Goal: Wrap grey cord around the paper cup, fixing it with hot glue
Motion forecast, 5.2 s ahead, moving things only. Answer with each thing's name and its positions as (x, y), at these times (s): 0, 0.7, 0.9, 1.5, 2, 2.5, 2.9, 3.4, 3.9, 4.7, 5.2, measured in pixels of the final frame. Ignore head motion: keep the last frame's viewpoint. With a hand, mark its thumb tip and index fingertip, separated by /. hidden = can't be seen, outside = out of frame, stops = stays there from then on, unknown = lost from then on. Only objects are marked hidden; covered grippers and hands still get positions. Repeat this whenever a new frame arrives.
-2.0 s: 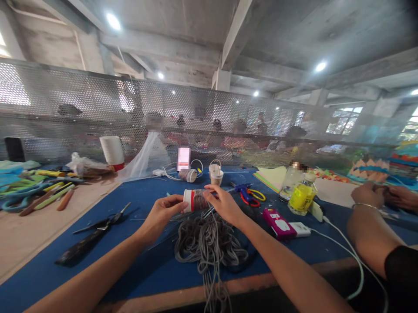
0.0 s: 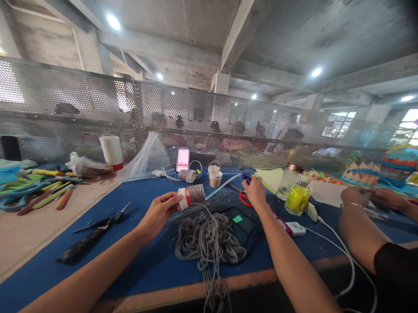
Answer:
blue hot glue gun: (248, 177) (226, 171) (215, 182) (210, 197) (209, 198) (209, 199) (209, 199) (208, 200) (208, 201) (208, 202) (211, 196)
left hand: (183, 197)/(184, 199) (182, 196)/(183, 196) (182, 195)/(183, 196) (181, 194)/(182, 193) (181, 194)/(183, 193) (181, 194)/(183, 193) (181, 193)/(182, 193) (181, 193)/(182, 193) stops
right hand: (247, 180)/(250, 179) (221, 180)/(219, 184) (211, 192)/(209, 194) (205, 206)/(206, 205) (204, 207)/(204, 202) (204, 207)/(205, 204) (204, 208)/(207, 207) (204, 208)/(207, 207) (204, 210)/(206, 205) (204, 211)/(205, 205) (206, 206)/(206, 207)

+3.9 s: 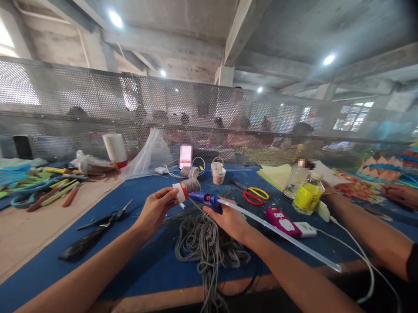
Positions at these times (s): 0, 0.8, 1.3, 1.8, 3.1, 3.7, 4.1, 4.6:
white and red paper cup wrapped in grey cord: (186, 189) (185, 188) (185, 189) (186, 191) (187, 189) (188, 189) (190, 193) (193, 199)
blue hot glue gun: (209, 200) (208, 201) (212, 195) hidden (246, 189) stops
left hand: (179, 190)/(181, 190) (178, 189)/(180, 189) (178, 189)/(180, 189) (178, 190)/(180, 190) (179, 191)/(180, 189) (181, 192)/(181, 190) (185, 196)/(187, 193) (191, 202)/(192, 199)

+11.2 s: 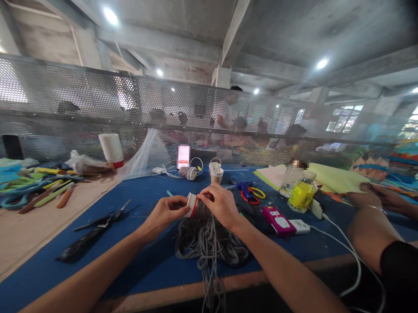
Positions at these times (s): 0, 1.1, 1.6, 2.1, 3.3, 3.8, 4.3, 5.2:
white and red paper cup wrapped in grey cord: (197, 206) (196, 206) (196, 207) (196, 207) (195, 196) (193, 196) (193, 195) (191, 192)
blue hot glue gun: (245, 188) (245, 188) (245, 188) (245, 188) (245, 188) hidden hidden (245, 163)
left hand: (192, 208)/(194, 207) (192, 208)/(195, 207) (193, 208)/(195, 207) (193, 208)/(195, 207) (186, 198)/(189, 197) (185, 197)/(186, 198) (186, 197)/(187, 198) (183, 195)/(184, 194)
right hand: (200, 196)/(201, 197) (199, 196)/(202, 197) (200, 196)/(202, 197) (200, 196)/(201, 197) (203, 191)/(203, 186) (221, 183)/(223, 176) unknown

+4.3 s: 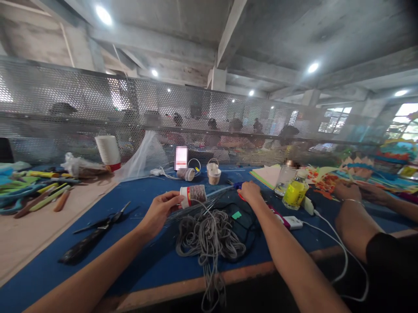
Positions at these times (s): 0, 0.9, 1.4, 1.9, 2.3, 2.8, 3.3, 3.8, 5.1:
white and red paper cup wrapped in grey cord: (193, 196) (191, 193) (189, 191) (188, 191) stops
blue hot glue gun: hidden (241, 164) (213, 180) (209, 193) (209, 194) (209, 194) (209, 195) stops

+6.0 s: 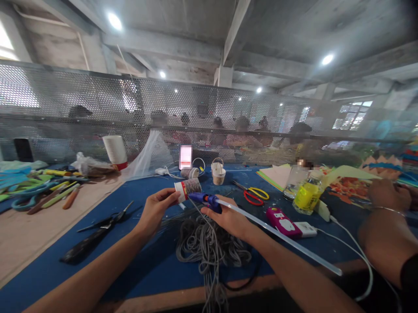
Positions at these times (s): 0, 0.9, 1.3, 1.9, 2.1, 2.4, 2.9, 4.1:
blue hot glue gun: (208, 201) (209, 201) (209, 201) (210, 198) (210, 192) (237, 173) (257, 173) (247, 189)
right hand: (203, 209)/(208, 206) (203, 210)/(208, 208) (203, 210)/(209, 209) (204, 207)/(206, 208) (207, 202)/(207, 198) (232, 179)/(232, 177) (254, 182)/(260, 176) (199, 205)/(197, 204)

